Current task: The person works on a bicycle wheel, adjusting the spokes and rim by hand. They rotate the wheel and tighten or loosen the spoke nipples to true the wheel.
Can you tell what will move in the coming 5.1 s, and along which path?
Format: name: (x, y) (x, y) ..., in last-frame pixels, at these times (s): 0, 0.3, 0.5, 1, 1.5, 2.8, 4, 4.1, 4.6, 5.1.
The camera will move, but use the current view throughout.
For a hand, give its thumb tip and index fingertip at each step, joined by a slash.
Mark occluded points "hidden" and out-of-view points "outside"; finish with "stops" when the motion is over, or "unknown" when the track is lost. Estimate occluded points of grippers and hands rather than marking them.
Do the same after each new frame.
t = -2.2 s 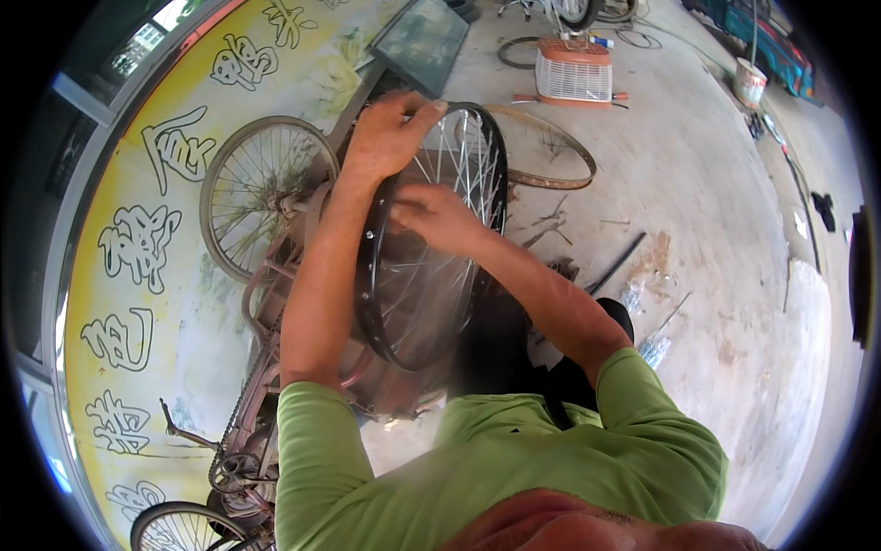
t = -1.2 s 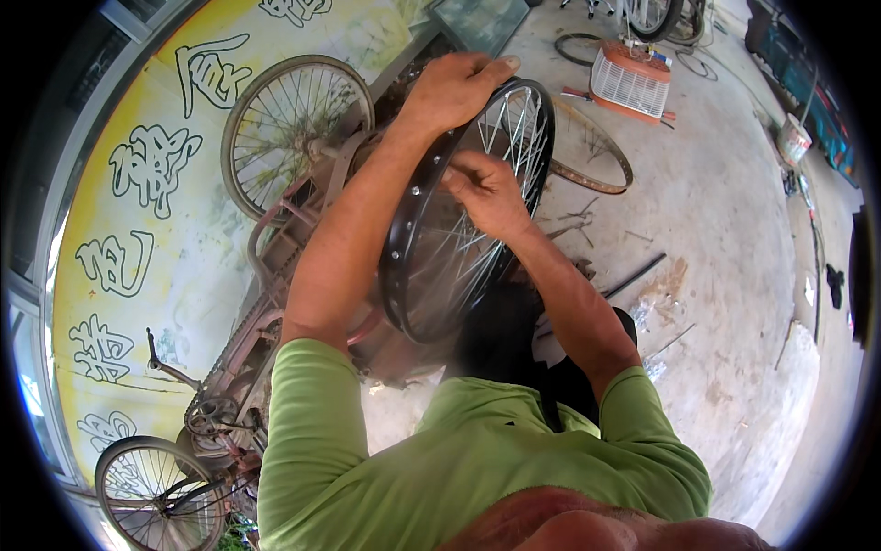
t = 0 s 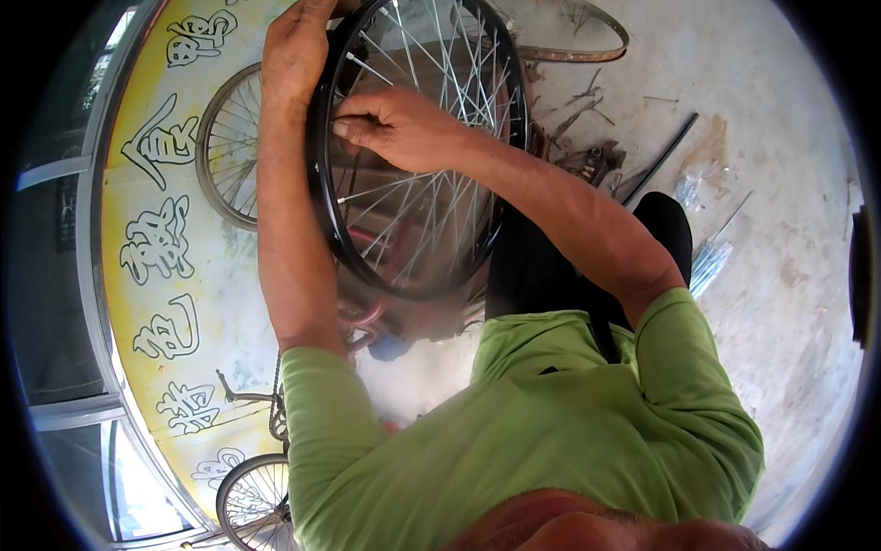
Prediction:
black-rimmed spoked wheel: (420, 138) (418, 145) (420, 145) (411, 135) (403, 145) (410, 144) (404, 150) (403, 151) stops
right hand: (339, 138)/(339, 131) (365, 142)/(354, 120) (346, 166)/(330, 145) (346, 146)/(338, 135) (350, 146)/(346, 135) (360, 145)/(345, 133) (362, 187)/(358, 183) (363, 185)/(357, 182) (363, 184)/(360, 178) (361, 185)/(354, 173)

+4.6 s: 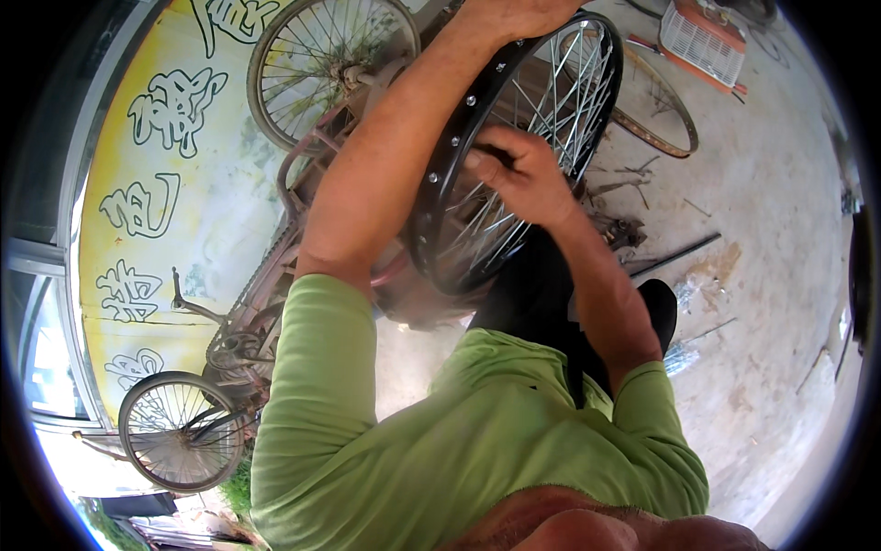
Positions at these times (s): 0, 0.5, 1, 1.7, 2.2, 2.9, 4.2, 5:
left hand: outside outside outside outside outside (494, 2)/(492, 3) outside/(508, 4) outside/(513, 2)
right hand: (462, 156)/(456, 148) (459, 156)/(458, 140) (486, 174)/(488, 147) (466, 165)/(454, 153) (469, 144)/(460, 135) (483, 99)/(488, 75) (477, 112)/(482, 98) (499, 136)/(508, 112)

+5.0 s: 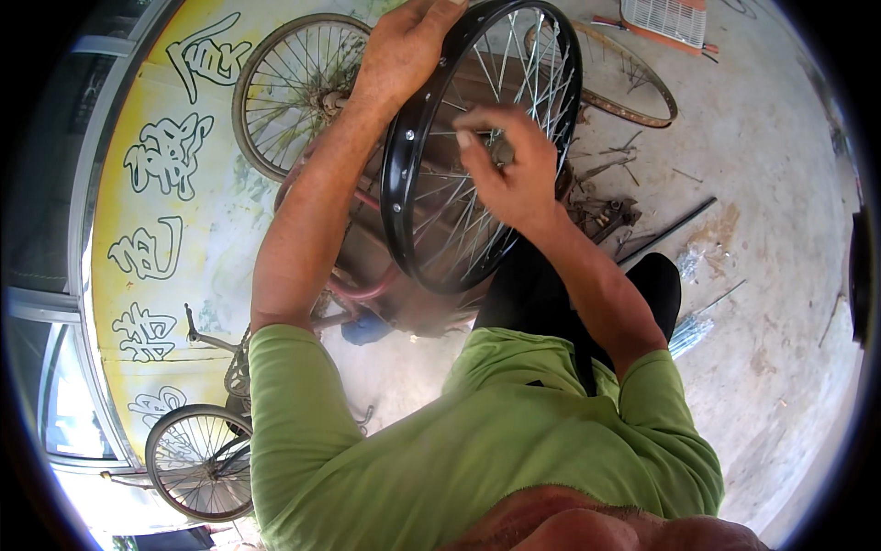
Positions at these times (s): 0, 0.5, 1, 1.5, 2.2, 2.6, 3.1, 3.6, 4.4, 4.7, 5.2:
left hand: outside/(453, 7) outside/(450, 7) outside/(461, 8) outside outside/(473, 2) outside/(479, 2) outside/(482, 4) (488, 2)/(485, 4) (450, 52)/(447, 32) (409, 129)/(407, 91) (410, 46)/(413, 40)
right hand: (456, 134)/(461, 110) (429, 147)/(418, 131) (439, 172)/(433, 145) (431, 153)/(428, 141) (432, 153)/(433, 158) (433, 156)/(433, 160) (434, 156)/(433, 162) (438, 151)/(427, 153) (430, 147)/(432, 154) (430, 148)/(425, 147) (454, 94)/(448, 87)

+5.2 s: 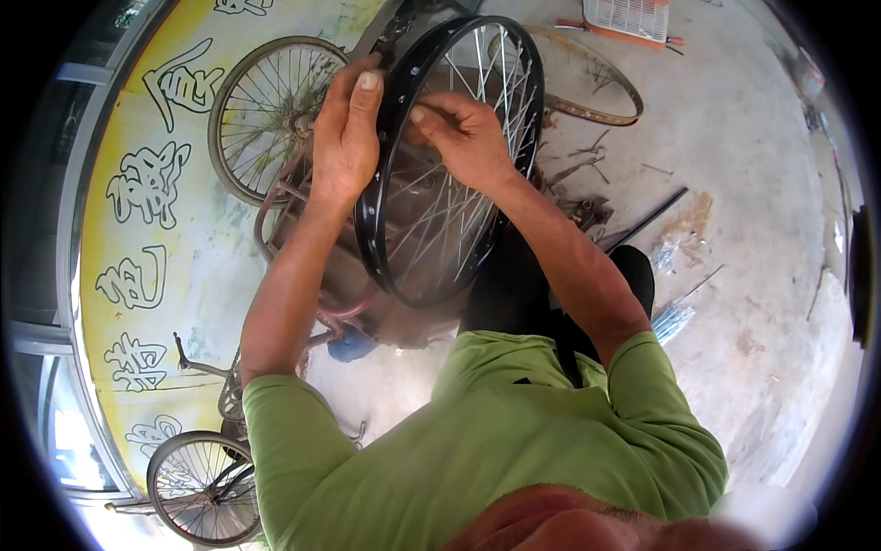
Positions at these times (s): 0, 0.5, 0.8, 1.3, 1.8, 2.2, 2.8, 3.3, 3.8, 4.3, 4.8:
black-rimmed spoked wheel: (450, 160) (449, 161) (448, 165) (444, 167) (444, 168) (442, 170) (440, 171) (441, 168) (439, 171) (444, 178) (444, 179)
left hand: (367, 77)/(372, 68) (340, 78)/(367, 68) (329, 79)/(362, 66) (343, 74)/(367, 61) (349, 72)/(376, 72) (353, 70)/(375, 61) (354, 65)/(383, 69) (363, 49)/(387, 68) (378, 26)/(397, 38) outside/(411, 8) outside/(404, 6)
right hand: (413, 117)/(408, 111) (418, 150)/(410, 131) (400, 154)/(395, 142) (400, 149)/(396, 139) (397, 187)/(392, 170) (399, 177)/(395, 166) (412, 189)/(410, 164) (391, 199)/(382, 185) (411, 200)/(404, 180) (387, 189)/(383, 176) (383, 185)/(381, 175)

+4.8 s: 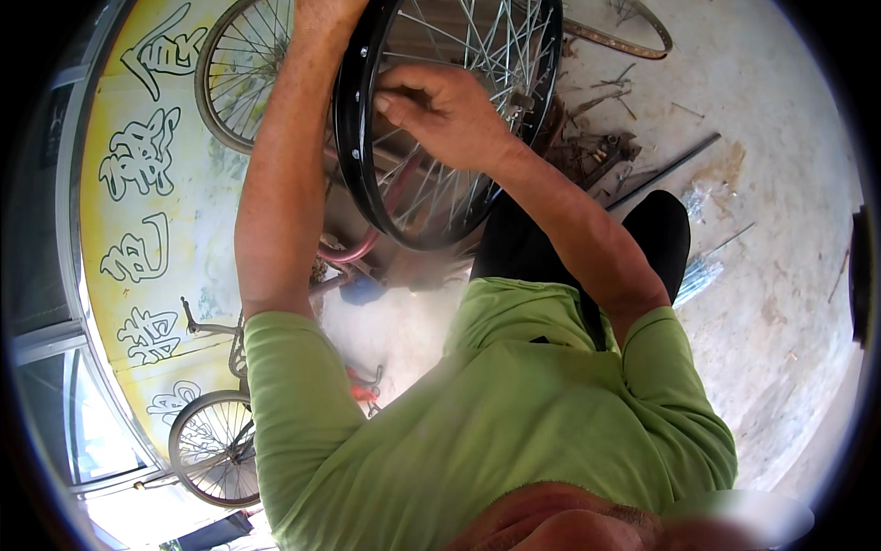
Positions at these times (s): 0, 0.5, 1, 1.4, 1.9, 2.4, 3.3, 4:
left hand: outside outside outside (371, 139)/(355, 103) (389, 129)/(353, 91) (392, 169)/(361, 129) (382, 121)/(363, 101) outside
right hand: (373, 107)/(372, 96) (414, 188)/(396, 159) (431, 227)/(407, 208) (475, 198)/(467, 182) (526, 132)/(521, 126) (539, 115)/(536, 109) (467, 175)/(464, 186) (442, 171)/(432, 175)

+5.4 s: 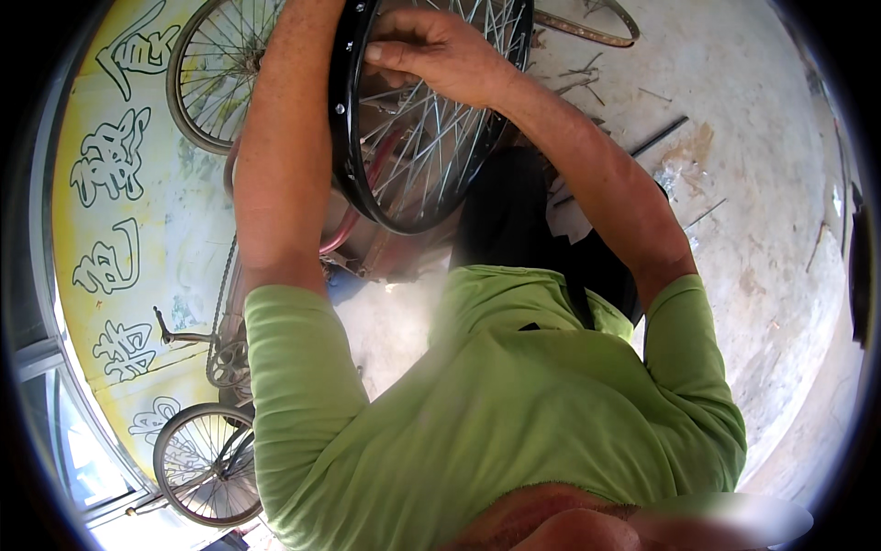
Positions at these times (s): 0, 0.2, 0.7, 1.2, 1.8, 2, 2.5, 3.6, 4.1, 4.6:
black-rimmed spoked wheel: (432, 80) (432, 81) (430, 84) (429, 81) (433, 74) (437, 71) (439, 68) (441, 64) (440, 66) (437, 70)
right hand: (359, 57)/(353, 53) (359, 55)/(349, 55) (383, 47)/(370, 49) (453, 8)/(428, 4) (371, 153)/(360, 134) (368, 155)/(363, 136) (366, 154)/(365, 137) (362, 157)/(357, 137) (365, 156)/(359, 135) (370, 155)/(361, 138)

